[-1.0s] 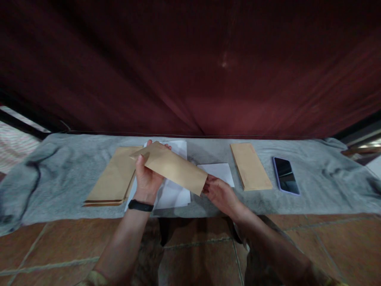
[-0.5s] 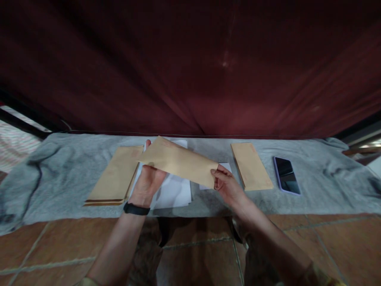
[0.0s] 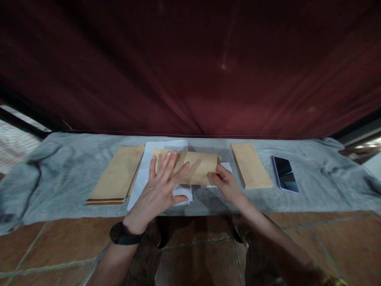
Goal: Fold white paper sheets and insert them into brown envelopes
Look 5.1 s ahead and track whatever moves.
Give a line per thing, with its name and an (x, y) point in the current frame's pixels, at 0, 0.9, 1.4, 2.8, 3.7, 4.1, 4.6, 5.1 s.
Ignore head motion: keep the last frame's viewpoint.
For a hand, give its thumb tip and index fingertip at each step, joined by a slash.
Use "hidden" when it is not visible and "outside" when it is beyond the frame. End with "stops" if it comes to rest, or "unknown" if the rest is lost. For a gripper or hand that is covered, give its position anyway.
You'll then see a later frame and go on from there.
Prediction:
brown envelope: (185, 167) (168, 178) (167, 181) (169, 182) (170, 184) stops
folded white paper: (225, 169) (225, 169) (225, 169) (225, 169) (225, 169) (225, 169) (225, 169) (217, 173)
left hand: (188, 197)/(190, 164) (183, 190)/(191, 163) (182, 192)/(191, 167) (181, 195)/(188, 166) (180, 198)/(188, 169) stops
right hand: (209, 174)/(208, 174) (197, 182)/(195, 172) (195, 183)/(195, 174) (211, 178)/(209, 168) (205, 183)/(201, 172) (207, 185)/(205, 171) (222, 183)/(215, 172) (223, 171)/(229, 161)

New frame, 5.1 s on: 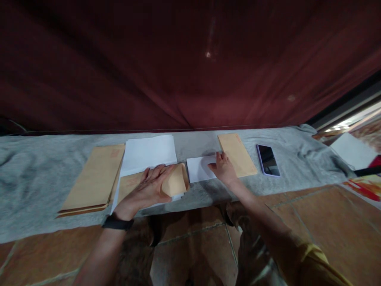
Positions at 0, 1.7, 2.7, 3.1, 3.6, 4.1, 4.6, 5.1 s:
brown envelope: (155, 184) (154, 183) (156, 182) (158, 181) (158, 181) (159, 180) (161, 180) (163, 180)
folded white paper: (202, 168) (201, 174) (200, 174) (198, 174) (197, 174) (196, 175) stops
left hand: (167, 197)/(174, 166) (170, 194)/(170, 161) (171, 193)/(175, 163) (173, 194)/(176, 163) (174, 193)/(177, 163) (175, 194)/(178, 163) (176, 194)/(180, 163) (177, 194)/(182, 163)
right hand: (211, 164)/(217, 153) (211, 172)/(207, 169) (210, 173)/(210, 175) (205, 174)/(202, 172) (205, 173)/(206, 174) (200, 174)/(203, 174) (196, 175)/(197, 176) (196, 177)/(193, 178)

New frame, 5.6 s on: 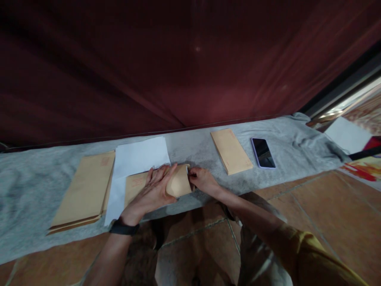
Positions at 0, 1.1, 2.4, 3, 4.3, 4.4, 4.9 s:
brown envelope: (158, 184) (159, 184) (162, 175) (193, 146) (195, 156) stops
left hand: (174, 197)/(175, 166) (174, 197)/(176, 166) (174, 192)/(181, 167) (196, 194)/(210, 186) (191, 183)/(197, 171) (188, 184)/(195, 170) (190, 184)/(191, 170)
right hand: (191, 178)/(187, 178) (190, 176)/(192, 170) (191, 175)/(188, 173) (200, 164)/(203, 169) (202, 175)/(202, 177) (201, 176)/(199, 179) (210, 173)/(208, 172)

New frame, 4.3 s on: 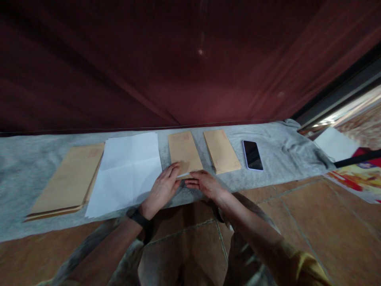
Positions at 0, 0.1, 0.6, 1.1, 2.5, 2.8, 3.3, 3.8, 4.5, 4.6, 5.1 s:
left hand: (178, 180)/(185, 169) (175, 181)/(183, 167) (177, 181)/(179, 167) (176, 180)/(181, 168) (178, 179)/(181, 178) (178, 178)/(182, 177) (188, 188)/(195, 179) (197, 196)/(194, 179) (196, 199)/(193, 181) (195, 200)/(192, 181) (194, 199)/(187, 178)
right hand: (189, 172)/(189, 174) (188, 173)/(187, 176) (197, 171)/(195, 170) (199, 172)/(194, 169) (194, 176)/(189, 173) (194, 174)/(190, 172) (195, 172)/(191, 173) (194, 172)/(191, 173) (185, 185)/(180, 173) (186, 185)/(181, 173) (186, 190)/(183, 175)

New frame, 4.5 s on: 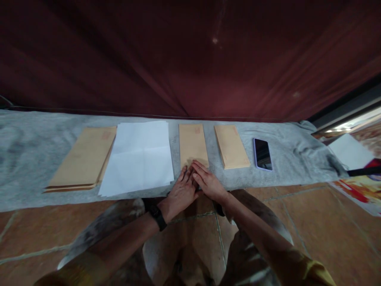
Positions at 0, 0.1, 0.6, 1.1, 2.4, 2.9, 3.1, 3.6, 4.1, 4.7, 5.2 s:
left hand: (202, 191)/(200, 174) (201, 191)/(200, 173) (200, 190)/(195, 169) (198, 190)/(191, 170) (202, 188)/(195, 168) (202, 188)/(190, 168) (202, 186)/(190, 167) (200, 184)/(190, 167) (196, 185)/(194, 168) (197, 184)/(196, 169) (199, 182)/(195, 169)
right hand: (194, 175)/(190, 164) (195, 176)/(190, 164) (194, 181)/(191, 166) (200, 179)/(197, 167) (200, 178)/(198, 167) (205, 176)/(204, 166) (206, 175)/(203, 166) (209, 171)/(206, 170) (199, 179)/(194, 169) (200, 177)/(196, 168) (208, 175)/(205, 166)

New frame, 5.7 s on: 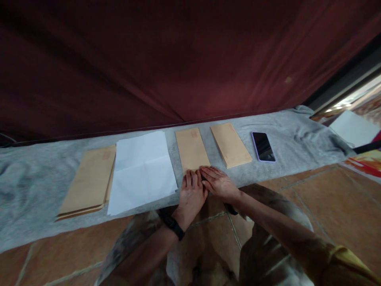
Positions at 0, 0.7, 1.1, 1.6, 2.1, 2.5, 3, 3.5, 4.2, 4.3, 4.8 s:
left hand: (203, 185)/(198, 172) (205, 184)/(199, 172) (205, 184)/(199, 173) (197, 184)/(194, 175) (190, 181)/(193, 177) (194, 171)/(194, 165) (188, 173)/(193, 159) (187, 174)/(193, 160) (201, 180)/(206, 171) (204, 180)/(205, 171) (198, 181)/(200, 175)
right hand: (203, 183)/(198, 172) (204, 180)/(201, 170) (207, 180)/(204, 169) (202, 180)/(197, 170) (198, 170)/(194, 162) (199, 169)/(195, 158) (203, 167)/(200, 156) (208, 165)/(204, 154) stops

